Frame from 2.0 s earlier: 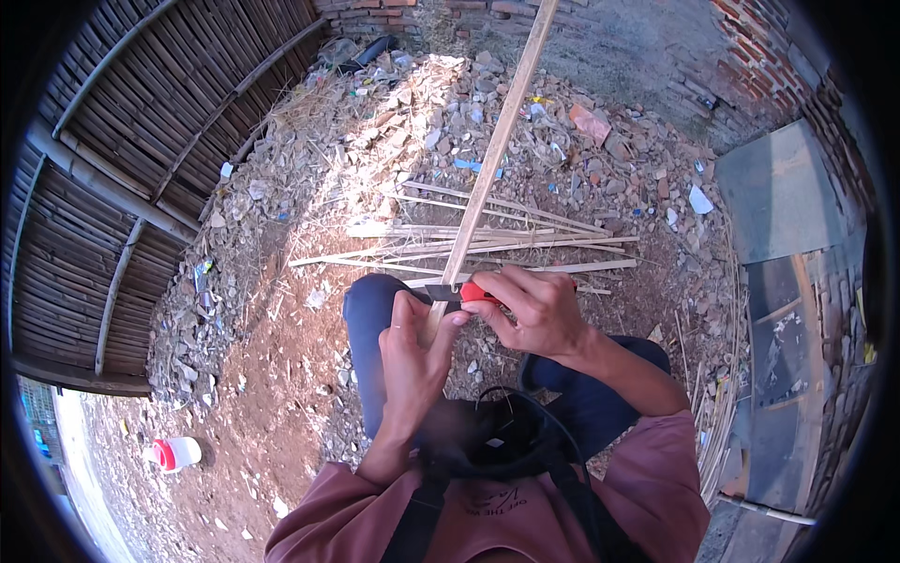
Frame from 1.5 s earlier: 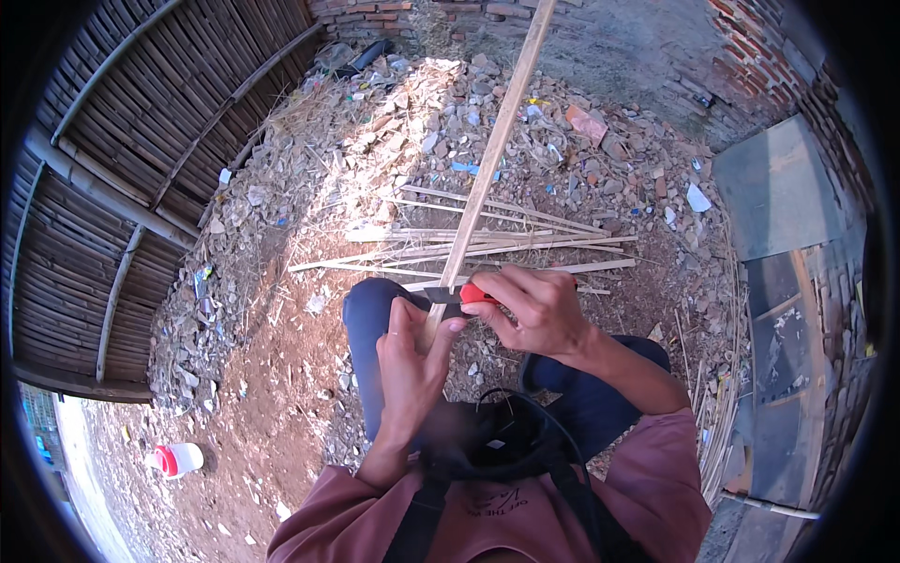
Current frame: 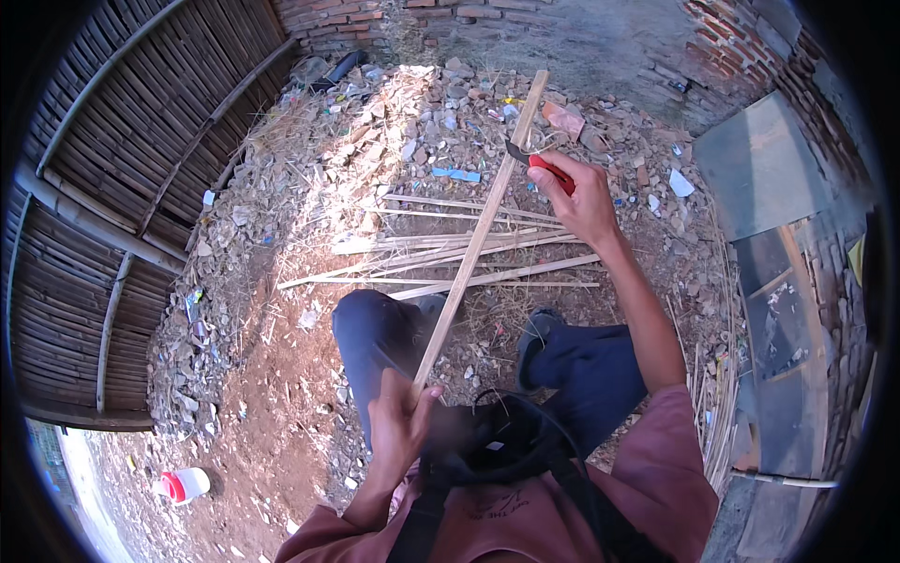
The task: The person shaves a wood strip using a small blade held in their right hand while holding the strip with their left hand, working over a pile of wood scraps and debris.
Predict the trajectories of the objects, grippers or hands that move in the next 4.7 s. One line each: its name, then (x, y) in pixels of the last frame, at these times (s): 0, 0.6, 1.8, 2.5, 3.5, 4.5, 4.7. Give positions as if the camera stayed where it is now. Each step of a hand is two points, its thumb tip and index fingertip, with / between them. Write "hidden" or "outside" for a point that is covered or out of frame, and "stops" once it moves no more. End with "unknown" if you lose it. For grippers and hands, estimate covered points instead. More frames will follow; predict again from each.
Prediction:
long flat bamboo strip: (482, 229) (502, 267) (491, 191) (451, 180) stops
red utility knife: (541, 166) (578, 135) (567, 172) (462, 315) (458, 312) (458, 304) (457, 303)
left hand: (441, 385)/(408, 397) (440, 415)/(409, 421) (451, 343)/(426, 318) (465, 339)/(417, 306) (458, 332)/(421, 313) (458, 321)/(413, 319) (456, 320)/(412, 320)
right hand: (532, 171)/(533, 163) (576, 141)/(575, 137) (555, 182)/(556, 181) (456, 338)/(459, 309) (454, 329)/(455, 308) (455, 320)/(457, 301) (455, 319)/(457, 300)

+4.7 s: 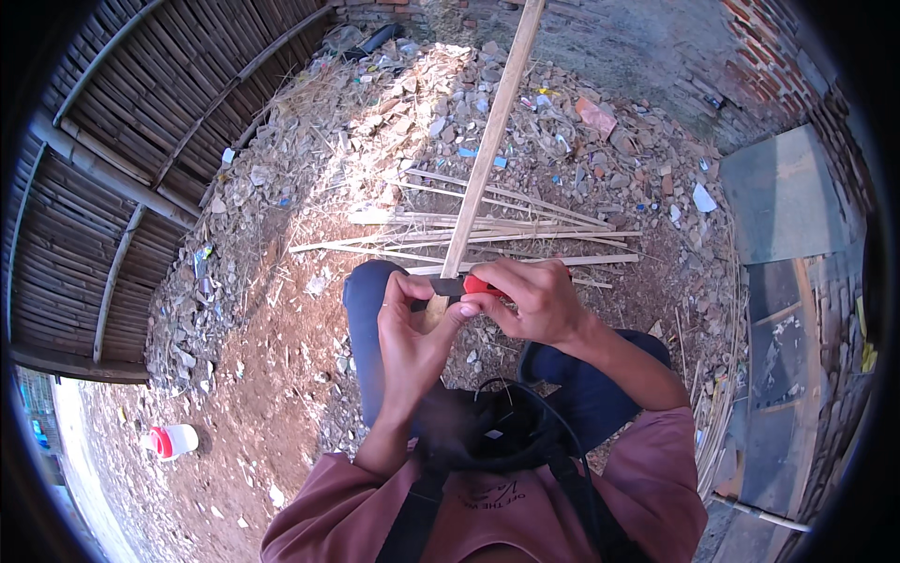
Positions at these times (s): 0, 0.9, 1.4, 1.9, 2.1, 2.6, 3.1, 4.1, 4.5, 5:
long flat bamboo strip: (487, 152) (499, 150) (508, 154) (500, 158) (497, 169) (495, 223) (470, 230) (576, 191) (585, 185) (543, 160)
red utility knife: (477, 284) (481, 270) (507, 231) (500, 231) (513, 213) (578, 145) (617, 191) (599, 216) (601, 219) (521, 266)
left hand: (473, 302)/(428, 297) (472, 285)/(427, 293) (461, 306)/(424, 312) (452, 315)/(414, 321) (443, 325)/(410, 329) (433, 370)/(398, 372) (417, 369)/(389, 373) (467, 333)/(465, 340) (468, 332)/(481, 355) (469, 321)/(480, 331)
right hand: (472, 300)/(477, 281) (470, 284)/(482, 267) (494, 241)/(505, 227) (494, 237)/(503, 224) (502, 220)/(509, 209) (561, 146)/(565, 142) (609, 196)/(619, 195) (565, 217)/(550, 198) (566, 219)/(559, 207) (506, 277)/(518, 256)

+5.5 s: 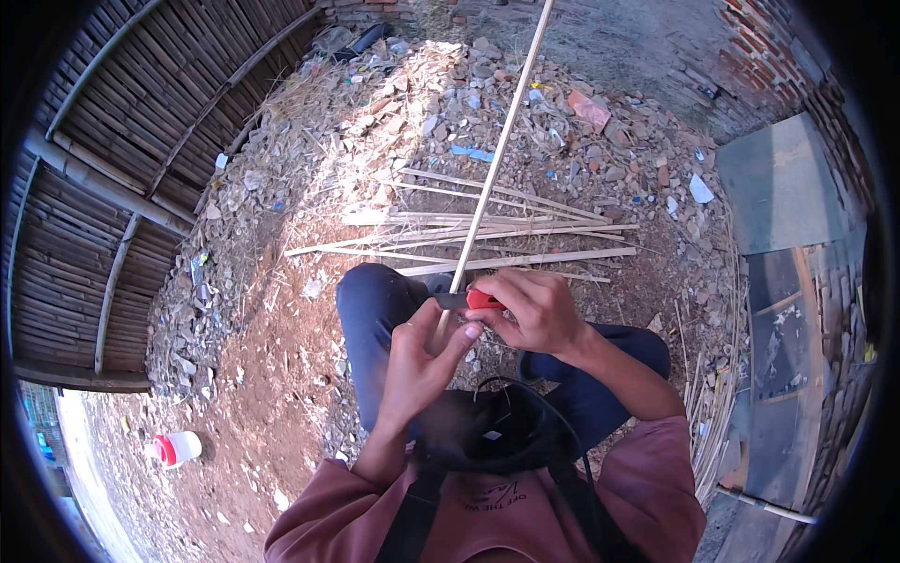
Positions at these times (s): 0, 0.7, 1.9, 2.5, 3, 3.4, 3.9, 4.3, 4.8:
red utility knife: (480, 300) (470, 307) (473, 300) (485, 283) (477, 303) (473, 307) (473, 307) (473, 302) (481, 293)
left hand: (477, 326)/(467, 311) (479, 325)/(460, 300) (477, 318)/(460, 306) (479, 324)/(463, 307) (472, 322)/(465, 306) (473, 323)/(461, 293) (475, 320)/(463, 297) stops
right hand: (469, 314)/(480, 291) (466, 324)/(468, 292) (471, 316)/(464, 276) (483, 297)/(478, 258) (475, 315)/(470, 279) (473, 317)/(465, 285) (474, 315)/(467, 284) (477, 312)/(469, 280) (483, 301)/(479, 265)

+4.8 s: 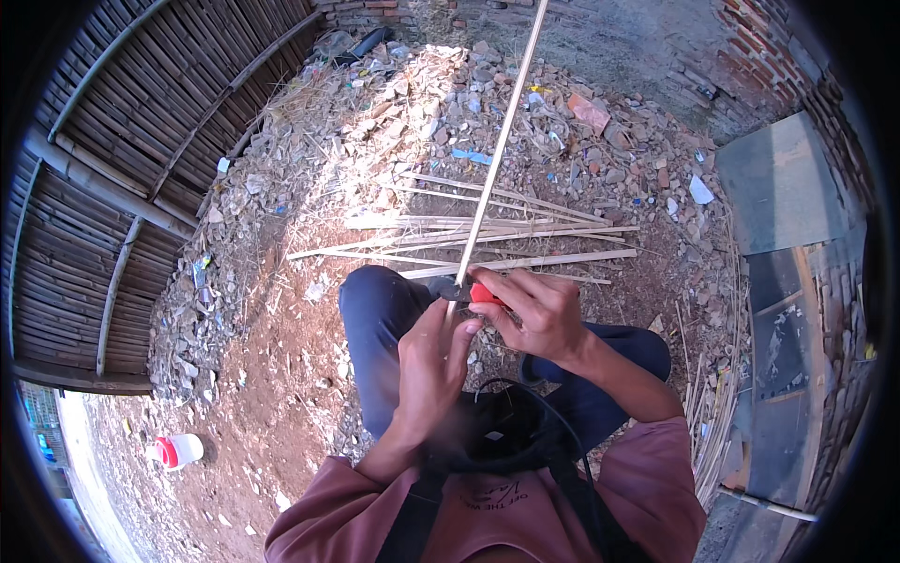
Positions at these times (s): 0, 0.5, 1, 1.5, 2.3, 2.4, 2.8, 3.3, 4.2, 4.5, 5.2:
long flat bamboo strip: (496, 158) (508, 162) (499, 160) (507, 163) (507, 176) (505, 177) (511, 215) (503, 237) (521, 214) (553, 193) (566, 195)
red utility knife: (481, 294) (487, 291) (476, 302) (492, 280) (514, 238) (512, 239) (563, 180) (574, 154) (605, 187) (595, 204) (601, 205)
left hand: (476, 319)/(465, 303) (479, 329)/(469, 299) (470, 322)/(458, 319) (463, 319)/(457, 301) (448, 340)/(445, 325) (446, 341)/(444, 326) (442, 369)/(438, 355) (433, 381)/(431, 369) (447, 344)/(444, 335) (468, 339)/(468, 334) (479, 340)/(485, 335)
right hand: (483, 302)/(479, 267) (482, 304)/(483, 273) (475, 315)/(470, 282) (484, 295)/(486, 262) (505, 252)/(508, 226) (505, 249)/(508, 225) (552, 185)/(555, 172) (565, 156)/(567, 149) (585, 167)/(576, 156) (573, 187)/(558, 177) (575, 195)/(564, 184)

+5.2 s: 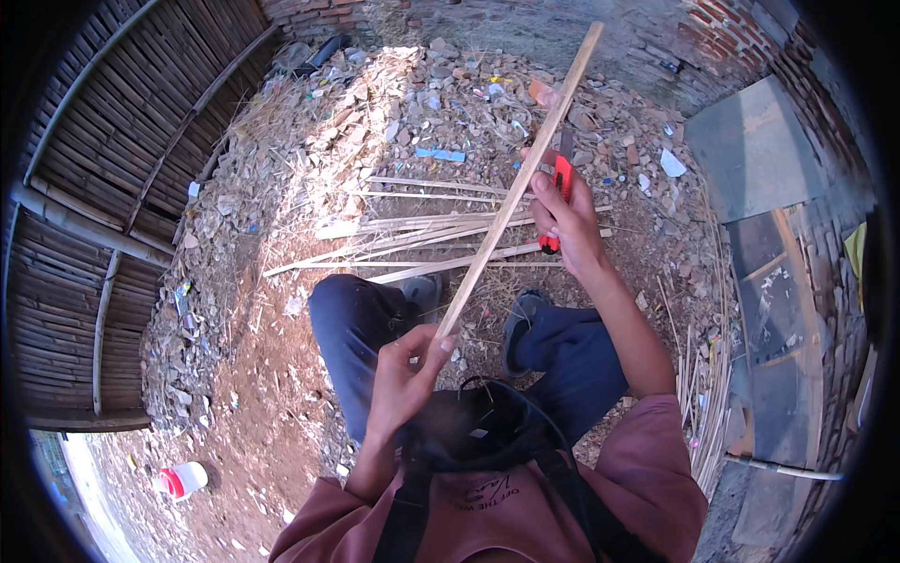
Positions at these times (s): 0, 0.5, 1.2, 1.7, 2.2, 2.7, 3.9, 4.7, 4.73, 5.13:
long flat bamboo strip: (522, 182) (484, 157) (472, 157) (474, 159) (487, 156) (478, 164) (470, 158) (483, 164) (482, 164) (467, 159)
red utility knife: (560, 187) (464, 291) (455, 305) (455, 302) (458, 299) (478, 266) (452, 304) (484, 254) (481, 260) (453, 300)
left hand: (449, 338)/(456, 332) (454, 328)/(444, 313) (452, 327)/(443, 309) (449, 324)/(442, 315) (451, 319)/(439, 319) (452, 325)/(442, 312) (450, 321)/(426, 340) (452, 328)/(439, 314) (452, 328)/(439, 313) (448, 321)/(438, 315)
right hand: (530, 180)/(520, 171) (448, 314)/(463, 286) (446, 320)/(453, 297) (447, 318)/(454, 295) (446, 313)/(461, 292) (457, 284)/(475, 268) (447, 317)/(455, 298) (463, 268)/(479, 253) (462, 270)/(478, 255) (442, 318)/(456, 296)

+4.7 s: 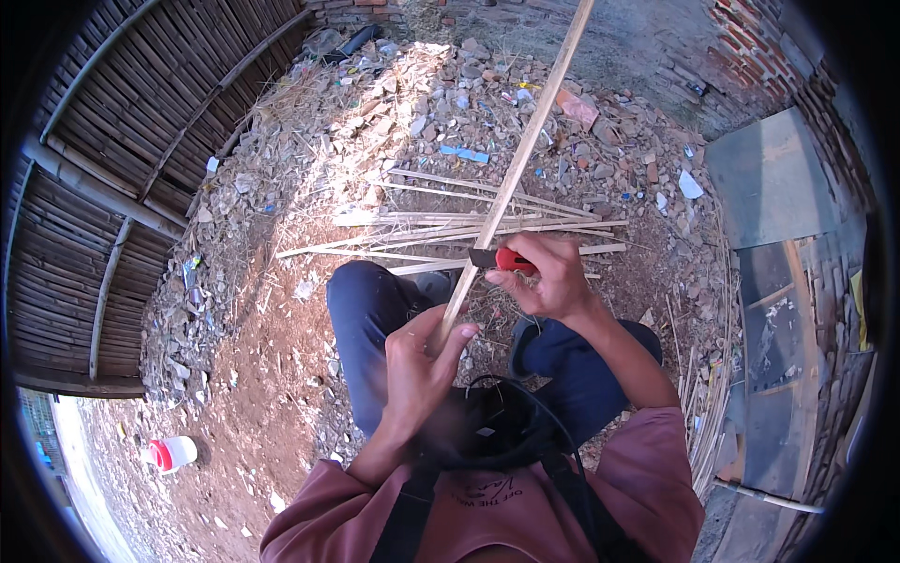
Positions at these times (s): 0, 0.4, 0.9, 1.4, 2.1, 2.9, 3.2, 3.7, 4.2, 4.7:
long flat bamboo strip: (517, 166) (503, 160) (500, 161) (504, 165) (512, 173) (521, 168) (525, 170) (521, 173) (526, 188) (507, 201)
red utility knife: (508, 259) (477, 296) (477, 294) (499, 267) (529, 227) (503, 267) (509, 263) (508, 261) (564, 185) (583, 96)
left hand: (473, 324)/(460, 308) (469, 317)/(459, 309) (469, 319)/(456, 318) (470, 320)/(461, 304) (461, 337)/(453, 322) (459, 324)/(462, 319) (460, 329)/(460, 324) (455, 335)/(456, 330) (450, 359)/(450, 354) (434, 373)/(433, 369)
right hand: (489, 267)/(505, 255) (464, 313)/(480, 292) (463, 311)/(480, 293) (481, 277)/(497, 267) (512, 236)/(522, 229) (486, 282)/(504, 266) (489, 280)/(507, 267) (489, 277)/(508, 262) (543, 192)/(555, 190) (574, 94)/(575, 99)

